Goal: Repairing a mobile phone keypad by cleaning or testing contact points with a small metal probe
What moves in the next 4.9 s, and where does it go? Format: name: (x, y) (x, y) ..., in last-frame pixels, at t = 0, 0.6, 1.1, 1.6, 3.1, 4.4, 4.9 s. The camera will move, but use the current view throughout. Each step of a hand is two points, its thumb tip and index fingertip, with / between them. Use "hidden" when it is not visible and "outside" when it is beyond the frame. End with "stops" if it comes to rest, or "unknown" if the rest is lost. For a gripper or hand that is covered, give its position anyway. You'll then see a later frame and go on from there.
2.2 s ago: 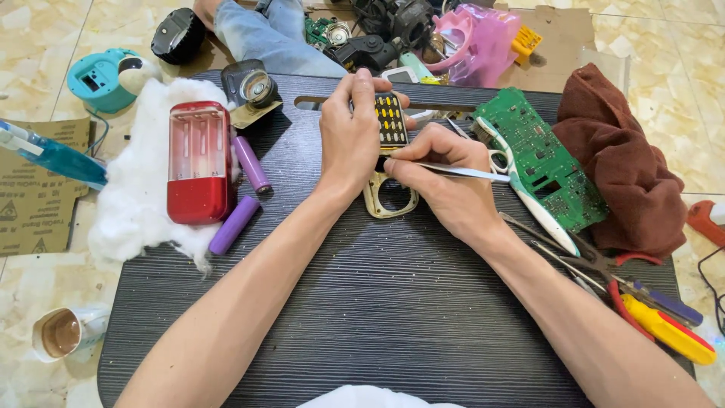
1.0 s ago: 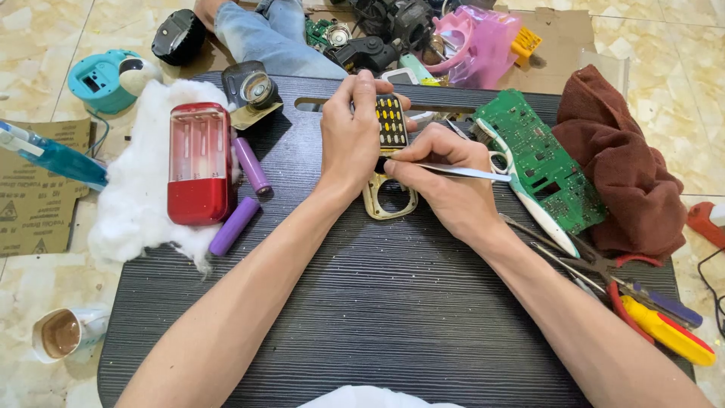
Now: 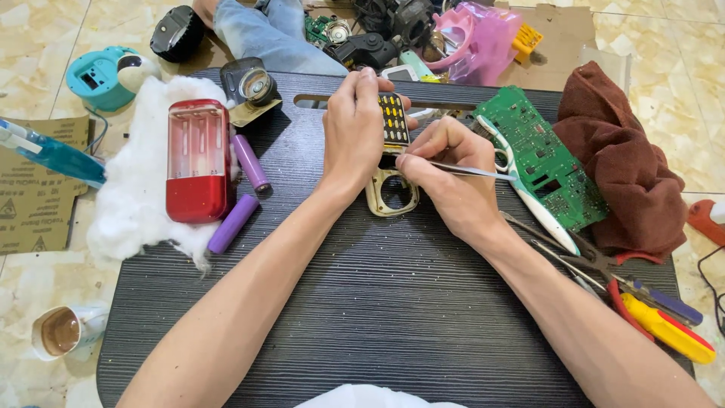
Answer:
left hand: (367, 74)/(392, 90) (367, 73)/(392, 90) (368, 72)/(393, 91) (367, 69)/(394, 92) (343, 77)/(381, 85) (345, 91)/(359, 69) (338, 84)/(368, 74)
right hand: (405, 164)/(423, 164) (402, 167)/(420, 167) (397, 164)/(411, 166) (396, 164)/(408, 167) (398, 158)/(412, 161) (403, 152)/(415, 147) (411, 149)/(433, 147)

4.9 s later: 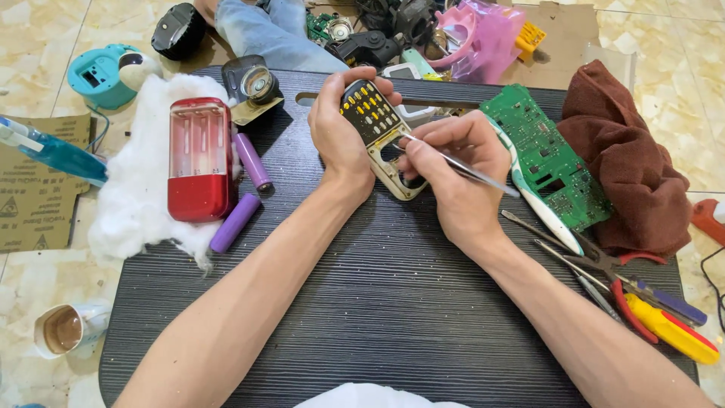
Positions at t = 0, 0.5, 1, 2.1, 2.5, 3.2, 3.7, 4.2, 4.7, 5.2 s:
metal tweezers: (458, 164) (445, 165) (432, 181) (428, 181) (425, 184) (419, 190) (434, 179) stops
right hand: (413, 147)/(434, 144) (397, 153)/(404, 145) (390, 164)/(394, 152) (388, 160)/(391, 149) (384, 161)/(390, 149) (382, 168)/(382, 151) (388, 165)/(398, 161) stops

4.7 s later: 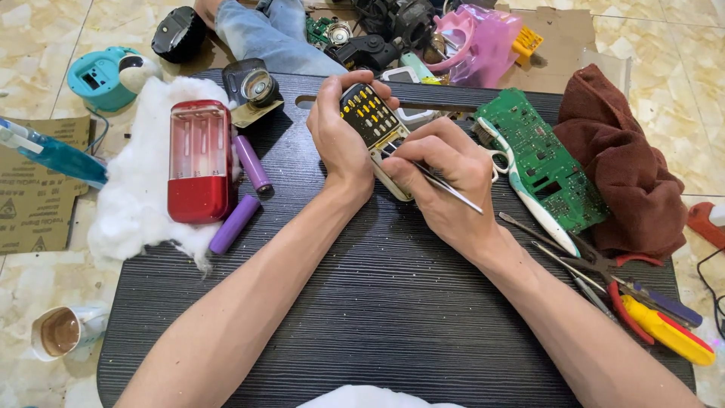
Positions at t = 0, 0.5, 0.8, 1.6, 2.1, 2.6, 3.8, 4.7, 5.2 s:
metal tweezers: (433, 178) (433, 179) (435, 177) (433, 180) (450, 156) (448, 154) (441, 156) (444, 156) (441, 161)
right hand: (385, 164)/(395, 158) (385, 165)/(393, 159) (388, 157)/(394, 151) (384, 164)/(392, 160) (408, 148)/(419, 140) (407, 147)/(421, 144) (400, 149)/(415, 148) (397, 151)/(412, 149) (395, 153)/(413, 151)

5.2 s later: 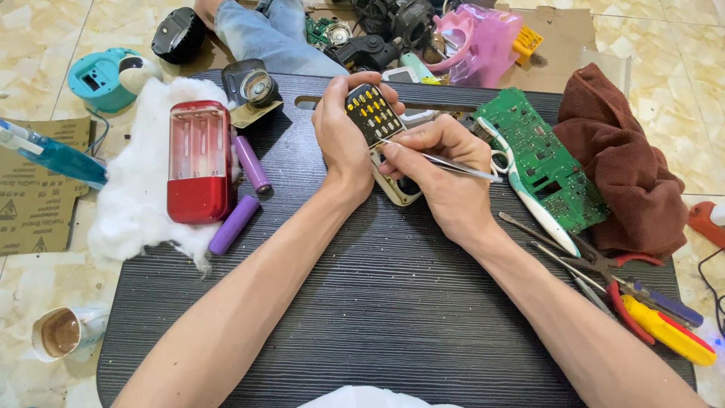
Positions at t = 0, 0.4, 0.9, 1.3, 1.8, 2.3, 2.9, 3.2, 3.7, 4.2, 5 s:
metal tweezers: (439, 161) (438, 160) (440, 159) (445, 157) (444, 162) (444, 160) (448, 158) (443, 168) (443, 167) (445, 154) (456, 150)
left hand: (342, 84)/(375, 77) (340, 82)/(373, 77) (336, 82)/(373, 76) (342, 85)/(374, 78) (341, 83)/(375, 78) (340, 82)/(374, 76) (337, 79)/(374, 76) (340, 79)/(375, 74) (344, 82)/(378, 77) (353, 77)/(384, 79) (363, 67)/(403, 87)
right hand: (394, 153)/(411, 151) (396, 149)/(407, 147) (396, 147)/(409, 145) (400, 149)/(419, 145) (395, 150)/(414, 152) (393, 151)/(411, 150) (410, 154)/(424, 141) (398, 162)/(411, 158) (404, 170)/(408, 166) (400, 164)/(405, 160) (408, 154)/(423, 142)

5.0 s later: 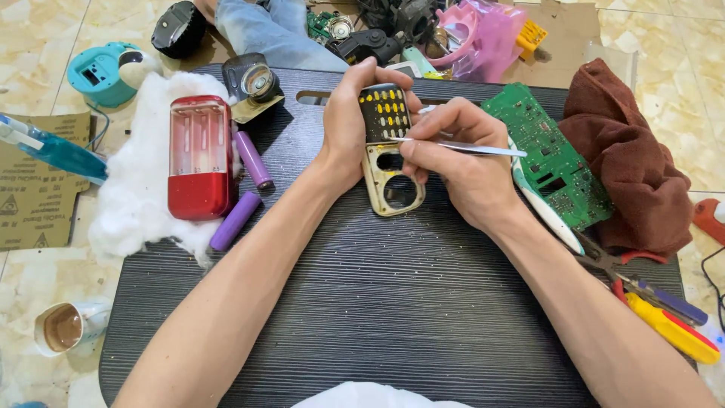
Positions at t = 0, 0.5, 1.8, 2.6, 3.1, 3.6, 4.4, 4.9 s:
metal tweezers: (458, 146) (449, 147) (445, 145) (445, 147) stops
left hand: (364, 63)/(404, 83) (386, 73)/(414, 77) (383, 75)/(411, 86) (387, 81)/(411, 86) (386, 82)/(408, 85) (387, 87)/(411, 89) (382, 82)/(407, 88) (382, 80)/(409, 87)
right hand: (409, 150)/(424, 138) (407, 148)/(416, 138) (402, 143)/(415, 139) (398, 143)/(413, 139) (397, 148)/(409, 144) (396, 152)/(408, 149) (394, 149)/(407, 145) (395, 144)/(406, 142)

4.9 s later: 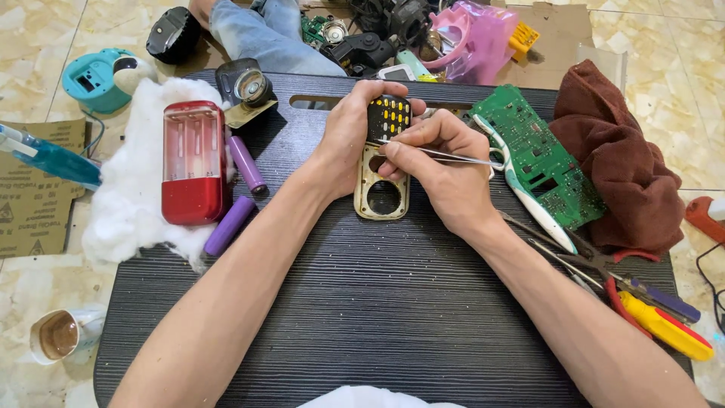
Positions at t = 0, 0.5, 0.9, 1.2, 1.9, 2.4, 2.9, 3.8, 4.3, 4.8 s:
left hand: (378, 84)/(405, 90) (375, 85)/(401, 89) (375, 84)/(400, 90) (374, 86)/(399, 91) (373, 88)/(399, 91) (373, 88)/(399, 91) (375, 91)/(400, 93) (375, 91)/(398, 94) (377, 85)/(400, 92) (365, 81)/(387, 89)
right hand: (392, 147)/(402, 145) (386, 153)/(400, 151) (393, 149)/(405, 147) (388, 155)/(402, 153) (393, 151)/(406, 149) (392, 150)/(404, 149) (385, 160)/(400, 156) (392, 151)/(406, 150) (398, 145)/(410, 144) (398, 145)/(412, 145)

